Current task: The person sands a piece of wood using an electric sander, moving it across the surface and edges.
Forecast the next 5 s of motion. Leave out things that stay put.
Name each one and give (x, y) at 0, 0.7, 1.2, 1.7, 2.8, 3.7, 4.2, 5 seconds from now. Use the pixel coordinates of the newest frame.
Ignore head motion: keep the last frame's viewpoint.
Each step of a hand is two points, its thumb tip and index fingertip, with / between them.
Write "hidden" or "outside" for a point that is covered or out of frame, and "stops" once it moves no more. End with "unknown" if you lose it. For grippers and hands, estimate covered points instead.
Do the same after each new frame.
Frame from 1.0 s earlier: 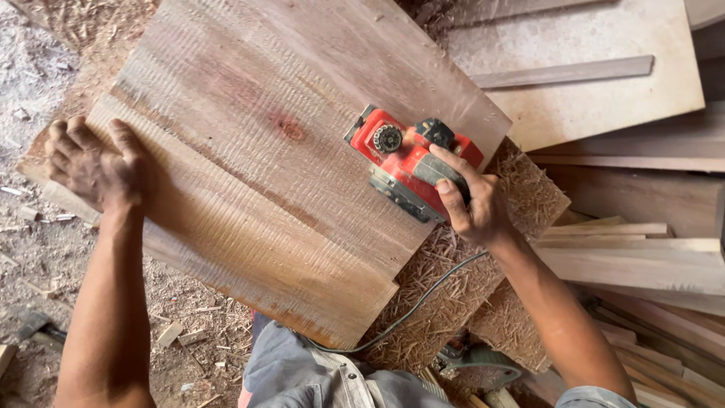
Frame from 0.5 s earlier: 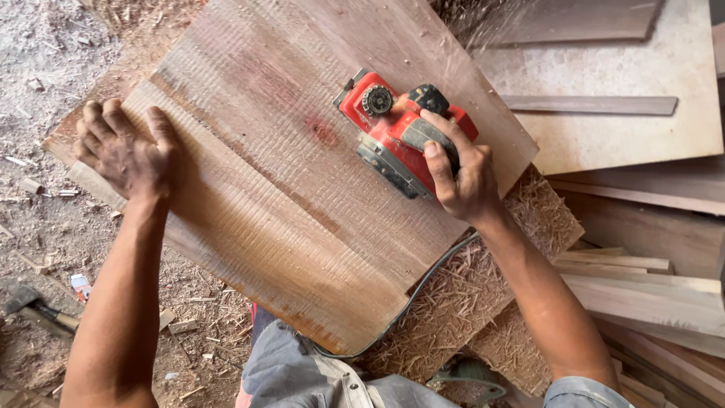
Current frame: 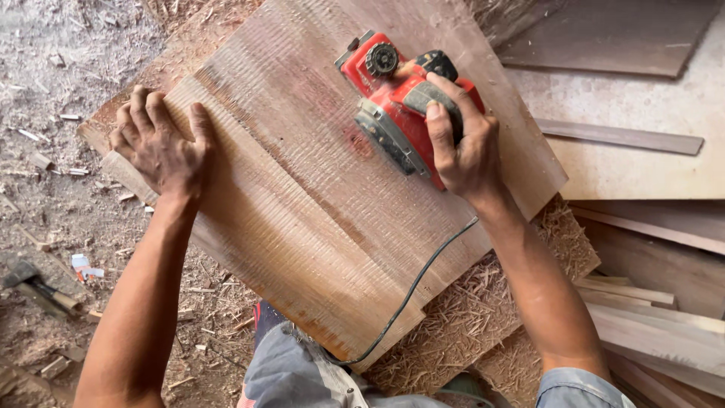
red electric sander (planer): (406, 109) (357, 40) (317, 5) (457, 120) (476, 268) (442, 197) (418, 161) (359, 106)
left hand: (197, 105)/(159, 96) (206, 108)/(168, 98) (212, 106)/(172, 97) (202, 103)/(162, 91) (179, 81)/(146, 71) (197, 96)/(161, 80) stops
right hand: (435, 106)/(432, 76) outside outside (532, 179)/(501, 143) (502, 301)/(504, 262) (473, 218)/(470, 179) (446, 178)/(444, 138) (380, 92)/(382, 60)

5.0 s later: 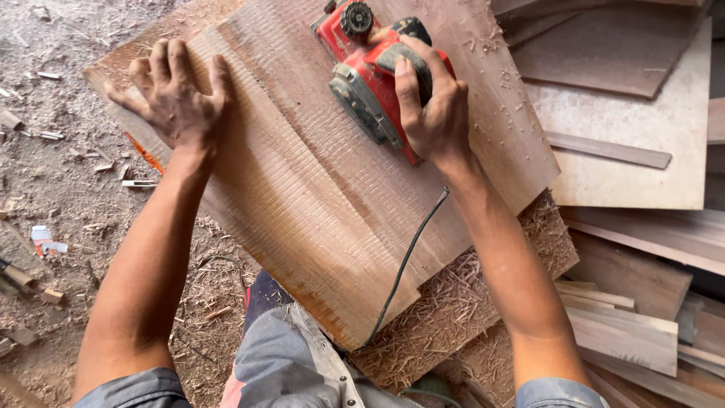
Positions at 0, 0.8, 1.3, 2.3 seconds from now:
red electric sander (planer): (383, 77) outside (424, 75) (438, 279)
left hand: (219, 63)/(182, 44) (222, 62)/(180, 45) (339, 277)/(338, 263) (126, 146)/(120, 126)
right hand: (406, 63)/(407, 38) outside (491, 109)/(455, 131) (458, 308)/(457, 269)

